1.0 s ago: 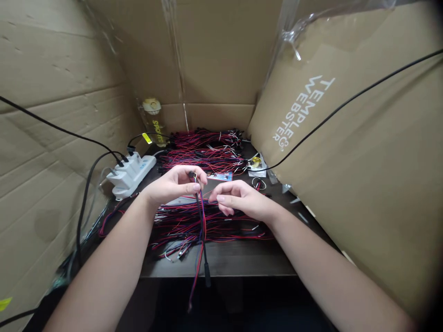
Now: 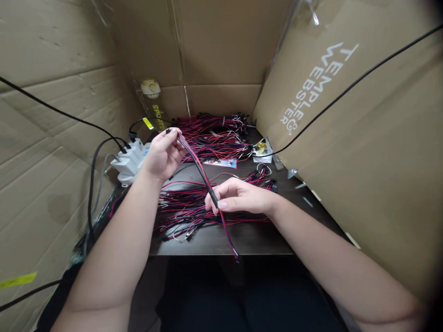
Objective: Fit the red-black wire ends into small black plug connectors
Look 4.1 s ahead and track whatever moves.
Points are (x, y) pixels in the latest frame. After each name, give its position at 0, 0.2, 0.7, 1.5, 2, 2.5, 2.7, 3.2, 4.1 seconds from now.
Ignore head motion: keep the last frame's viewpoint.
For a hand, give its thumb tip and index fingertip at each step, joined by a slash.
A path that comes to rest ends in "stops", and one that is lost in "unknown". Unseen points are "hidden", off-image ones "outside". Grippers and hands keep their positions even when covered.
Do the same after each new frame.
red, blue and black wire harness: (208, 184) (196, 165) (183, 167) (183, 173) (201, 187) (209, 203) (220, 196) (223, 198) (226, 202)
left hand: (179, 128)/(179, 133) (156, 122)/(158, 127) (129, 119)/(131, 122) (132, 112)/(140, 123) (168, 122)/(170, 133) (198, 145)/(196, 149) (202, 144)/(198, 147) (205, 145)/(199, 152) (206, 144)/(197, 152)

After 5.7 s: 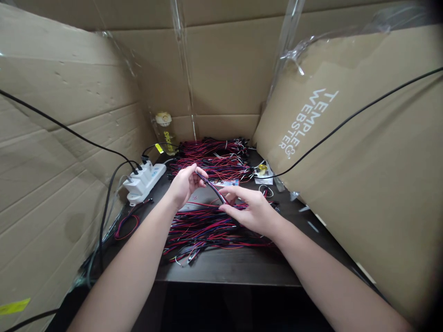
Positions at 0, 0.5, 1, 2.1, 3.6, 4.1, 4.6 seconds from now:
red, blue and black wire harness: (226, 203) (228, 190) (228, 194) (234, 209) (223, 202) stops
left hand: (197, 163)/(206, 175) (195, 157)/(206, 176) (197, 158)/(208, 179) (200, 172)/(212, 186) (211, 191)/(213, 191) (214, 187)/(216, 187) (216, 185)/(212, 191)
right hand: (221, 208)/(218, 194) (228, 194)/(223, 194) (228, 194)/(225, 198) (225, 198)/(230, 203) (221, 209)/(228, 211) (220, 205)/(228, 198) (223, 203)/(224, 204)

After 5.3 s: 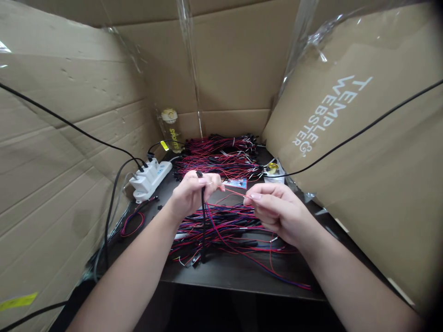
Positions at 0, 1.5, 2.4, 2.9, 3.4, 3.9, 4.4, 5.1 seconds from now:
red, blue and black wire harness: (225, 243) (223, 262) (225, 262) (230, 264) (242, 256) (237, 258) (229, 264) (230, 264)
left hand: (209, 180)/(206, 203) (237, 209)/(233, 215) (242, 202)/(237, 208) (245, 210)/(237, 217) (240, 194)/(236, 205) (240, 197)/(236, 207) (236, 206)/(232, 212) (235, 207)/(233, 213)
right hand: (247, 194)/(245, 206) (235, 216)/(240, 218) (236, 208)/(247, 216) (238, 217)/(251, 219) (236, 200)/(240, 205) (233, 203)/(236, 206) (232, 211)/(234, 213) (235, 207)/(235, 212)

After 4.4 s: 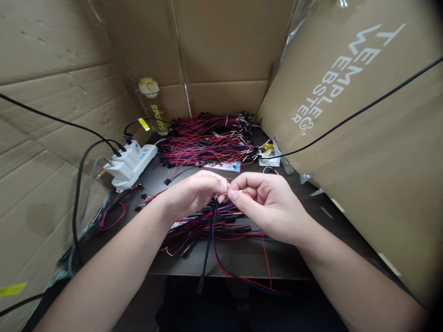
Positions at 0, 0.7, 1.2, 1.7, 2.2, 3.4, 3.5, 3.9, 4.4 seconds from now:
red, blue and black wire harness: (219, 261) (220, 260) (224, 258) (223, 263) (228, 260) (227, 256) (227, 257) (237, 252) (232, 252)
left hand: (228, 193)/(223, 200) (227, 194)/(224, 202) (231, 189)/(227, 196) (227, 199)/(224, 202) (227, 199)/(225, 205) (226, 194)/(223, 205) (227, 191)/(225, 203) (231, 185)/(229, 193) (227, 184)/(223, 193)
right hand: (223, 199)/(225, 201) (226, 194)/(227, 200) (228, 191)/(231, 199) (226, 199)/(227, 204) (229, 195)/(228, 204) (227, 198)/(228, 202) (228, 194)/(228, 200) (230, 186)/(232, 191) (232, 191)/(226, 190)

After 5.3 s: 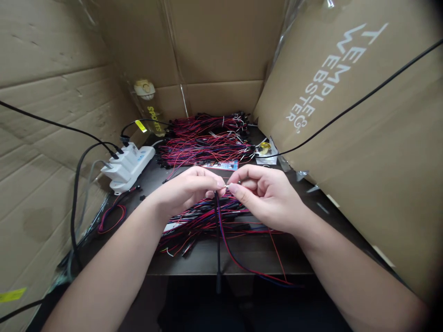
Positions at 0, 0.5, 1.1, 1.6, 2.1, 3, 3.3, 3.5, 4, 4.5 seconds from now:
red, blue and black wire harness: (228, 251) (228, 251) (228, 252) (226, 250) (225, 252) (231, 248) (233, 247) (234, 245) (242, 245) (238, 249)
left hand: (226, 188)/(223, 198) (224, 188)/(223, 195) (223, 188)/(220, 196) (226, 189)/(219, 198) (226, 187)/(217, 198) (219, 180)/(222, 193) (223, 180)/(224, 190) (224, 180)/(223, 188) (236, 181)/(233, 180) (238, 191)/(232, 169)
right hand: (228, 188)/(229, 190) (224, 189)/(230, 189) (223, 191)/(231, 190) (226, 192)/(231, 188) (225, 190)/(231, 186) (230, 182)/(236, 189) (228, 182)/(231, 188) stops

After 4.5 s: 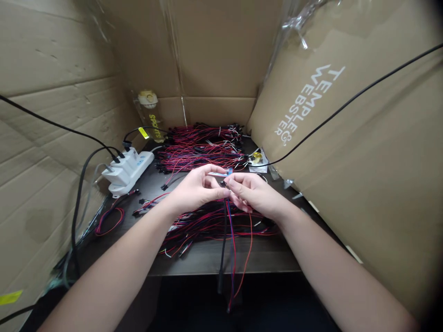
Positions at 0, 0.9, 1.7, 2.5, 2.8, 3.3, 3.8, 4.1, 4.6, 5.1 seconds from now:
red, blue and black wire harness: (234, 244) (248, 181) (211, 169) (206, 169) (203, 171) (205, 174) (203, 175) (209, 176) (208, 172) (212, 174)
left hand: (234, 193)/(229, 174) (226, 189)/(230, 199) (176, 177)/(174, 179) (167, 170)/(163, 171) (164, 176)/(162, 169) (167, 178)/(161, 176) (175, 171)/(172, 171) (187, 179)/(185, 181) (186, 176)/(187, 176) (197, 182)/(195, 183)
right hand: (224, 183)/(228, 191) (303, 87)/(304, 97) (247, 144)/(248, 148) (244, 154)/(246, 154) (244, 156)/(250, 162) (248, 151)/(253, 159) (230, 188)/(233, 187) (233, 186)/(233, 188) (232, 184)/(232, 187) (229, 181)/(230, 185)

